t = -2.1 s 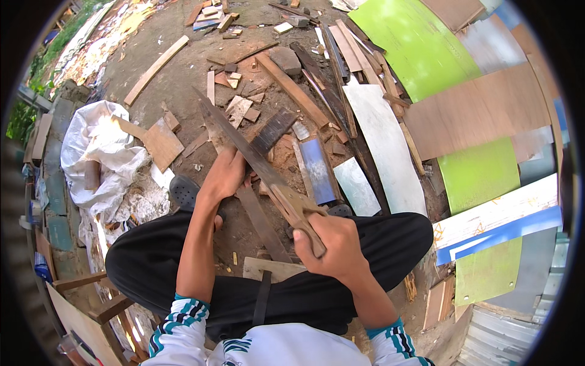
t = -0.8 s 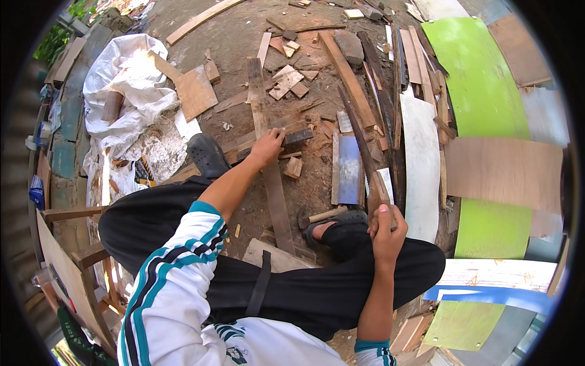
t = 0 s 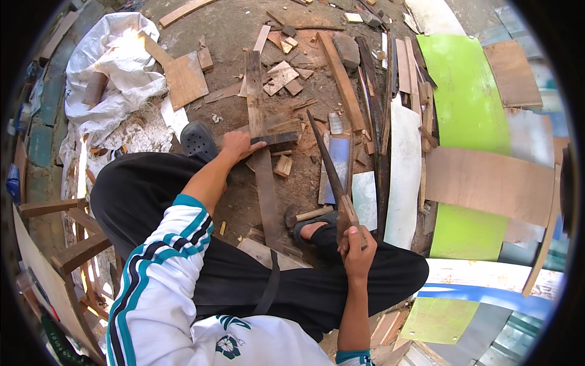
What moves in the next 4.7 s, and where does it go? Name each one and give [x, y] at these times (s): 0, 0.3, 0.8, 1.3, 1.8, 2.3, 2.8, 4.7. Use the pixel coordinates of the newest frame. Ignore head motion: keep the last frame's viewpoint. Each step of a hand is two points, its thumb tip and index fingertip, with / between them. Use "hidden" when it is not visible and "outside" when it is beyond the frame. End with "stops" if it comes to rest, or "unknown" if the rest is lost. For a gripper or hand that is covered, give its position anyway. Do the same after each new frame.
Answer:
hand saw with wooden handle: [335, 181] [316, 180] [311, 181] [293, 172] [289, 176] [288, 171] [292, 176] [289, 181]
left hand: [267, 145]/[242, 144] [268, 141]/[244, 141] [263, 140]/[262, 124] [263, 127]/[244, 123] [272, 134]/[247, 142] [271, 135]/[249, 143] [272, 136]/[243, 135] [264, 138]/[260, 129]
right hand: [353, 226]/[345, 237] [335, 223]/[327, 234] [323, 223]/[318, 226] [301, 208]/[300, 214] [296, 210]/[296, 217] [296, 209]/[295, 216] [299, 213]/[300, 222] [293, 214]/[291, 219]

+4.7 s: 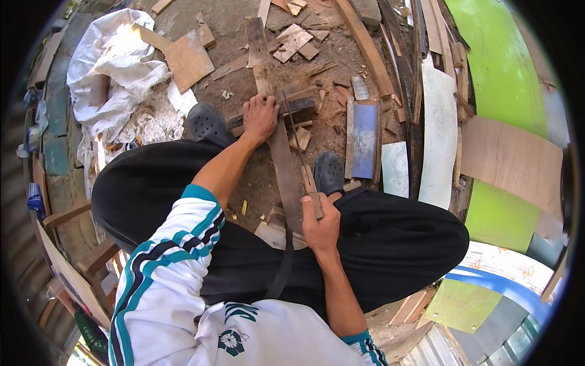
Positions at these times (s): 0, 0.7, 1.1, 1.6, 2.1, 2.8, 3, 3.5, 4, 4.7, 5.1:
hand saw with wooden handle: [303, 160] [304, 152] [296, 159] [294, 163] [323, 142] [340, 124] [332, 133] [323, 130] [339, 135] [348, 132] [339, 135]
short dark wooden strip: [279, 111] [279, 105] [275, 105] [277, 107] [279, 103] [273, 103] [275, 102] [274, 104] [294, 103] [302, 107] [296, 111]
long weathered wooden plank: [278, 137] [277, 125] [277, 125] [277, 125] [277, 125] [277, 125] [277, 125] [276, 123] [290, 123] [328, 125] [328, 125]
left hand: [278, 108]/[273, 99] [275, 111]/[271, 109] [275, 111]/[268, 110] [267, 120]/[274, 105] [263, 123]/[273, 101] [287, 116]/[255, 96] [285, 113]/[261, 94] [283, 111]/[259, 94] [300, 113]/[277, 97] [311, 116]/[303, 94] [291, 113]/[291, 91]
right hand: [308, 198]/[307, 202] [310, 189]/[310, 195] [305, 200]/[308, 208] [300, 202]/[302, 208] [321, 188]/[318, 197] [323, 164]/[327, 175] [319, 169]/[322, 178] [309, 166]/[312, 177] [319, 171]/[320, 179] [331, 175]/[330, 183] [325, 174]/[323, 182]

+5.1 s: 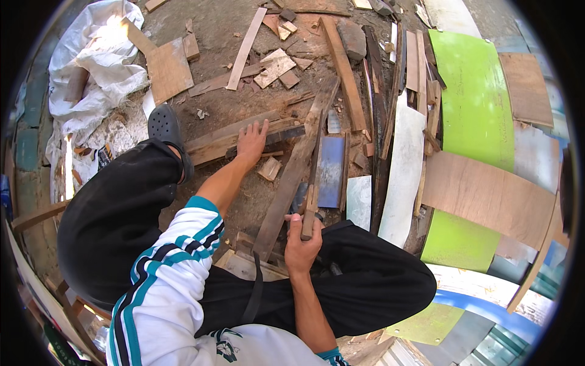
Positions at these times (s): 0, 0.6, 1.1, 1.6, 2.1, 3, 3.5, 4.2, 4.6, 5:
hand saw with wooden handle: [314, 177] [315, 169] [321, 168] [313, 162] [320, 167] [321, 164] [313, 165] [307, 161] [310, 156] [310, 155]
short dark wooden strip: [269, 140] [249, 125] [278, 117] [273, 115] [277, 136] [274, 142] [275, 147] [284, 129] [286, 125] [281, 123]
left hand: [263, 142]/[266, 120] [241, 131]/[242, 111] [275, 127]/[276, 105] [270, 129]/[267, 106] [272, 145]/[279, 118] [260, 152]/[264, 129] [261, 161]/[264, 138] [275, 140]/[275, 115] [276, 135]/[278, 117] [272, 132]/[270, 113]
right hand: [297, 214]/[294, 221] [291, 207]/[288, 213] [303, 204]/[302, 211] [294, 199]/[292, 206] [302, 203]/[299, 207] [297, 203]/[294, 208] [291, 203]/[289, 207] [296, 203]/[297, 206] [321, 192]/[320, 193] [318, 188]/[318, 188]

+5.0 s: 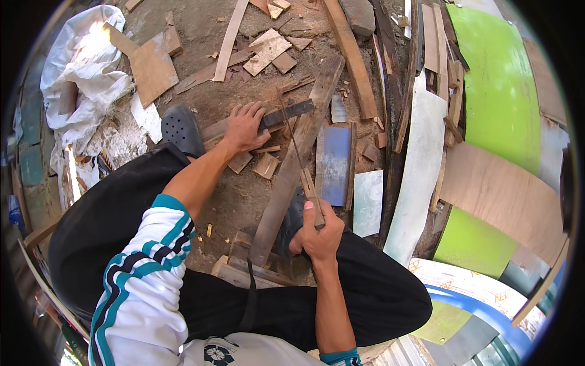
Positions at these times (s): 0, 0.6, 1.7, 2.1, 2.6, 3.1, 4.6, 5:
left hand: [267, 127]/[263, 106] [278, 116]/[270, 108] [279, 112]/[270, 108] [284, 112]/[273, 107] [285, 114]/[274, 108] [284, 114]/[274, 109] [276, 116]/[266, 110] [277, 114]/[267, 110]
right hand: [309, 203]/[310, 201] [312, 207]/[314, 205] [310, 203]/[311, 214] [316, 199]/[313, 215] [322, 199]/[312, 210] [320, 197]/[315, 214] [305, 207]/[310, 220] [311, 205]/[314, 215]

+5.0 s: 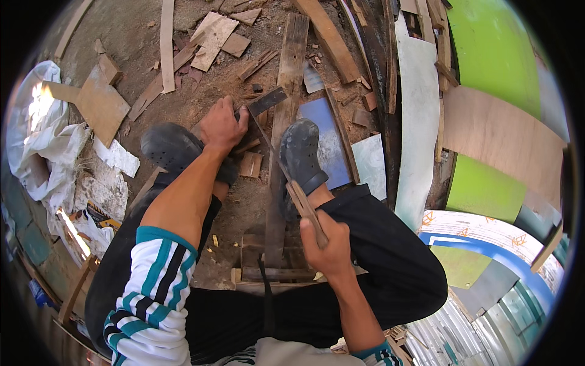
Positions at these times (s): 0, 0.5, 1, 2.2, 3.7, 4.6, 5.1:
hand saw with wooden handle: [285, 172] [276, 151] [267, 132] [292, 184] [254, 124] [287, 175] [276, 157]
left hand: [242, 106]/[229, 104] [237, 102]/[232, 106] [243, 103]/[238, 107] [235, 107]/[230, 107] [233, 96]/[229, 105] stops
right hand: [303, 215]/[309, 223] [301, 197]/[304, 206] [294, 183]/[296, 190] [311, 225]/[311, 229] [263, 157]/[272, 165] [304, 216]/[302, 206] [292, 195]/[291, 195]

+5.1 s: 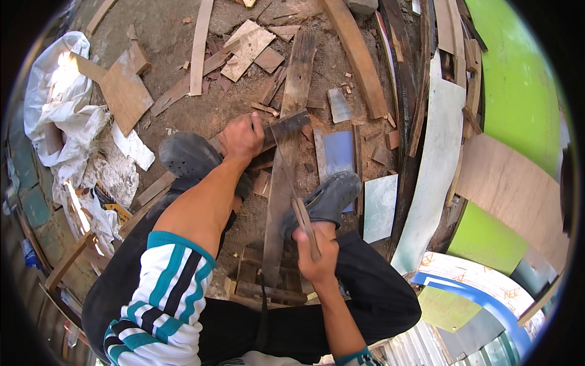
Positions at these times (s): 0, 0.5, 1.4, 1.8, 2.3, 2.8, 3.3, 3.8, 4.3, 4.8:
hand saw with wooden handle: [292, 188] [282, 163] [279, 155] [286, 168] [280, 154] [280, 150] [281, 159] [287, 177] [296, 201] [306, 226]
right hand: [301, 228]/[299, 227] [290, 204]/[290, 205] [309, 247]/[308, 244] [295, 206]/[292, 199] [290, 188]/[292, 200] [288, 183]/[290, 192] [291, 200]/[292, 199] [295, 221]/[297, 208] [312, 251]/[309, 240] [316, 264]/[313, 257]

